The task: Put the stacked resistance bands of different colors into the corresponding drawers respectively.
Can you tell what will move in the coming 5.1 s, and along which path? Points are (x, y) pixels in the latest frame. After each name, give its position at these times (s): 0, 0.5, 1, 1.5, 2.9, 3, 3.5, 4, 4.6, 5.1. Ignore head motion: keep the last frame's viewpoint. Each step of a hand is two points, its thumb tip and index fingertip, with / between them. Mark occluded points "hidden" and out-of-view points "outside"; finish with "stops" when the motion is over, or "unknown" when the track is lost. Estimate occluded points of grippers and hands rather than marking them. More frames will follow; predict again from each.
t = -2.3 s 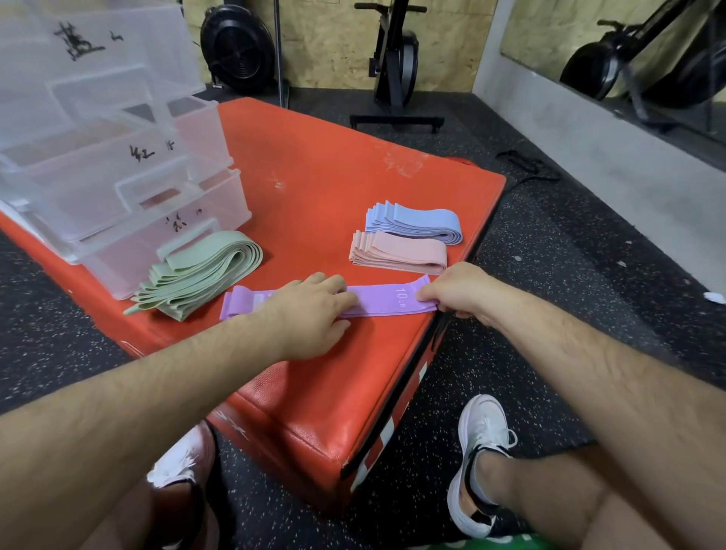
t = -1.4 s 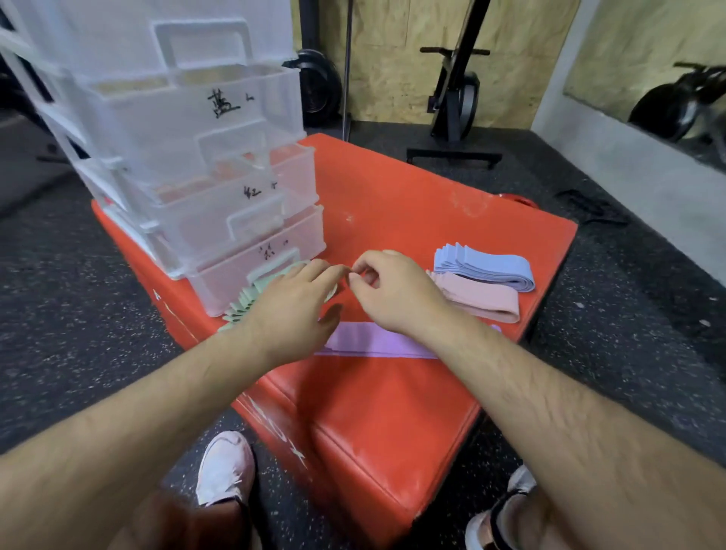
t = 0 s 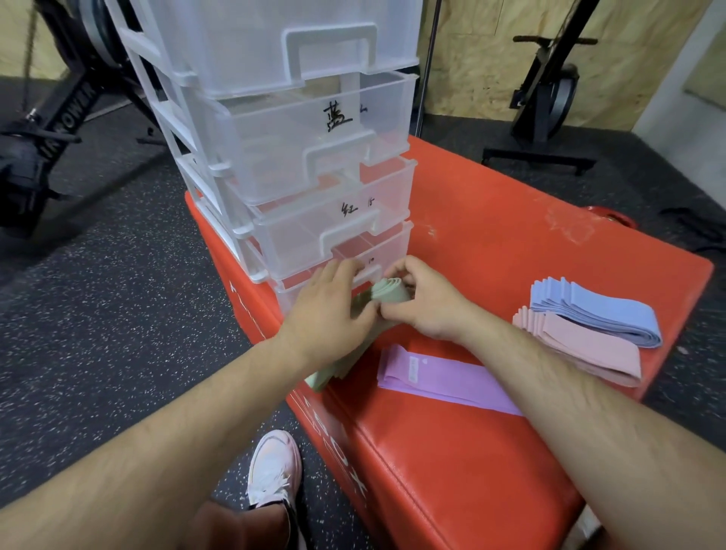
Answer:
green resistance band stack: (369, 312) (383, 297) (381, 299) (384, 314) (382, 299) (378, 286) (383, 195) outside outside outside
left hand: (373, 305)/(362, 273) (397, 318)/(382, 292) (385, 310)/(367, 283) (383, 333)/(363, 304) (369, 325)/(351, 308) (367, 318)/(350, 292) (366, 242)/(346, 166) outside outside (259, 0)/outside
right hand: (379, 312)/(385, 283) (398, 303)/(381, 258) (396, 313)/(380, 287) (395, 328)/(391, 307) (400, 310)/(415, 299) (400, 294)/(408, 276) (423, 229)/(431, 186) outside outside (341, 7)/(329, 7)

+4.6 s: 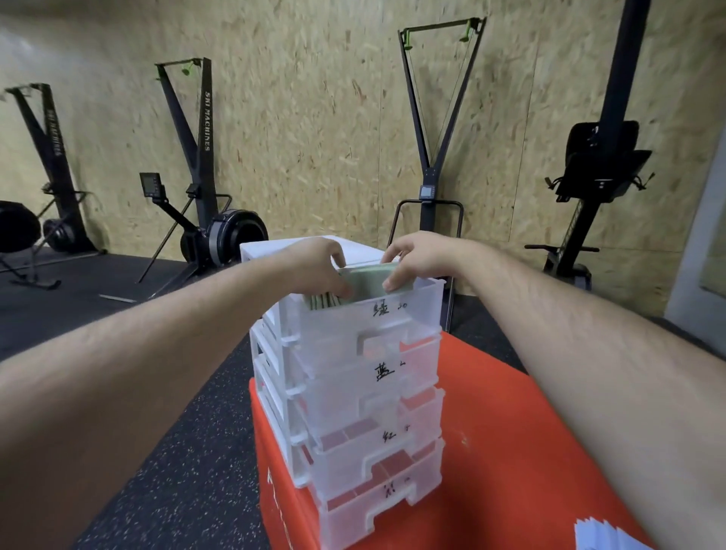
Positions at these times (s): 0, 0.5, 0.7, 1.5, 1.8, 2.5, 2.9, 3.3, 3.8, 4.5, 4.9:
green resistance band stack: (358, 285) (356, 319) (344, 323) stops
blue resistance band stack: (607, 538) (607, 538) (607, 538) (607, 538) (607, 538) (607, 538) (607, 538) outside outside (587, 507) (428, 400)
clear drawer labeled 绿 (green): (372, 322) (372, 322) (372, 322) (368, 320) (355, 310) (352, 304) stops
left hand: (352, 292)/(342, 266) (342, 309)/(350, 304) (353, 293)/(351, 294) (370, 387)/(369, 345) (365, 362)/(358, 324) (536, 530)/(526, 478) outside outside outside (525, 518)/(518, 488) (398, 421)/(397, 372)
right hand: (385, 288)/(382, 269) (389, 309)/(381, 303) (383, 288)/(378, 283) (394, 365)/(394, 316) (389, 349)/(383, 309) (558, 524)/(536, 463) outside outside outside (592, 510)/(587, 473) (456, 400)/(448, 362)

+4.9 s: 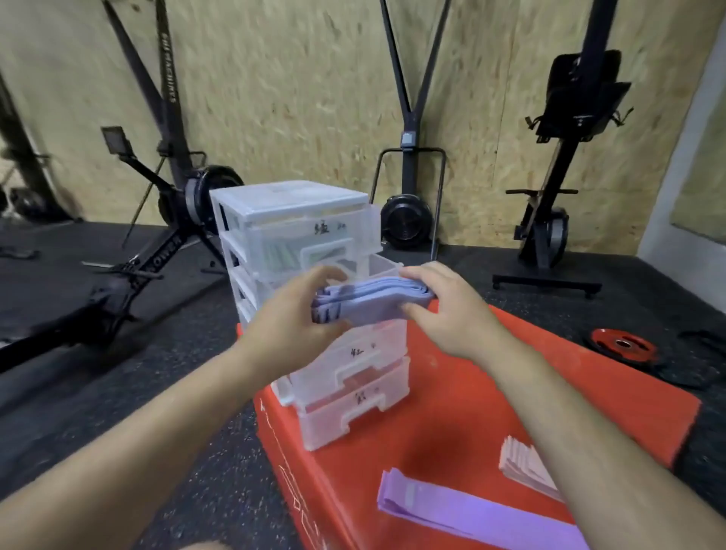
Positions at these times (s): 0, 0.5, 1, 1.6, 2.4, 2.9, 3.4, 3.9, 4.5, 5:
blue resistance band stack: (370, 299) (337, 266) (335, 297) (313, 298) stops
pink resistance band stack: (529, 467) (529, 467) (529, 467) (529, 467) (529, 467) (529, 467) (529, 467) (560, 485) (547, 437) (445, 385)
clear drawer labeled 蓝 (blue): (369, 272) (369, 272) (369, 272) (369, 272) (330, 299) (332, 288) stops
left hand: (350, 323)/(348, 283) (314, 277)/(321, 249) (312, 287)/(327, 284) (321, 283)/(320, 290) (284, 311)/(306, 289) (369, 380)/(384, 339) (514, 475)/(524, 443) (542, 463)/(552, 453) (541, 450)/(531, 442) (418, 395)/(434, 373)
right hand: (405, 309)/(399, 278) (362, 267)/(356, 256) (358, 284)/(354, 279) (348, 279)/(348, 281) (336, 311)/(334, 273) (408, 365)/(395, 326) (552, 469)/(536, 428) (585, 490)/(587, 482) (578, 446)/(565, 433) (472, 397)/(458, 370)

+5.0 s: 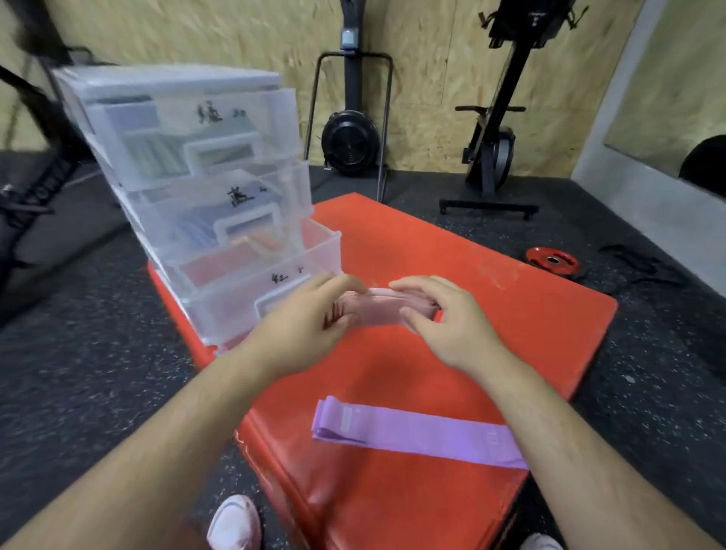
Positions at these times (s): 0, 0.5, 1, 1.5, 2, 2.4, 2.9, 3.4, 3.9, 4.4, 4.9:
pink resistance band stack: (380, 306) (271, 233) (253, 248) (251, 277) (229, 291) stops
purple resistance band stack: (420, 433) (420, 433) (420, 433) (420, 433) (420, 433) (420, 433) (420, 433) (437, 422) (433, 423) (370, 420) (368, 413)
clear drawer labeled 红 (red): (267, 289) (267, 289) (267, 289) (267, 289) (269, 283) (256, 274) stops
left hand: (347, 319)/(365, 293) (235, 253)/(247, 234) (231, 259)/(242, 241) (234, 265)/(246, 263) (234, 293)/(261, 279) (220, 288)/(240, 275) (353, 361)/(376, 309) (438, 465)/(449, 433) (451, 441)/(451, 425) (369, 374)/(365, 394) (330, 407)/(331, 397)
right hand: (408, 315)/(393, 288) (299, 230)/(276, 217) (285, 238)/(268, 230) (270, 256)/(262, 261) (284, 281)/(295, 275) (276, 290)/(275, 254) (386, 351)/(383, 310) (493, 448)/(487, 414) (489, 435)/(494, 427) (358, 407)/(362, 414) (401, 419)/(393, 401)

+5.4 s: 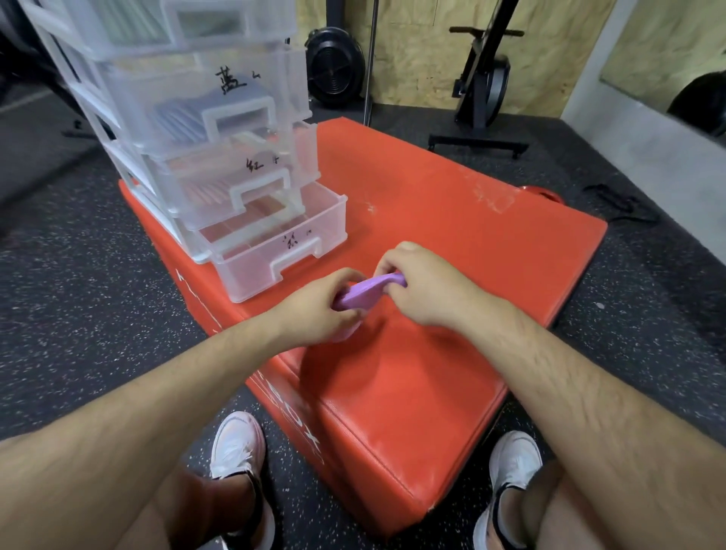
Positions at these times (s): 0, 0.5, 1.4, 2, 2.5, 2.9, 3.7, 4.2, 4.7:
purple resistance band stack: (365, 293) (295, 225) (272, 243) stops
clear drawer labeled 蓝 (blue): (221, 100) (221, 100) (221, 100) (221, 100) (221, 100) (221, 100) (221, 100) (219, 90) (186, 62)
clear drawer labeled 红 (red): (247, 177) (247, 177) (247, 177) (247, 177) (247, 177) (247, 177) (225, 158) (184, 174) (184, 174)
clear drawer labeled 紫 (purple): (286, 247) (286, 247) (286, 247) (286, 247) (212, 202) (140, 128) stops
left hand: (362, 312)/(367, 283) (260, 232)/(266, 212) (244, 236)/(253, 227) (225, 273)/(178, 237) (204, 237)/(184, 223) (165, 232)/(159, 220) (169, 160)/(134, 144) (156, 103)/(120, 87) (105, 62)/(52, 18)
right hand: (389, 283)/(378, 283) (334, 217)/(323, 209) (312, 205)/(303, 197) (231, 317)/(227, 285) (216, 283)/(214, 237) (220, 268)/(212, 239) (199, 225)/(182, 170) (201, 181)/(179, 107) (173, 124)/(144, 39)

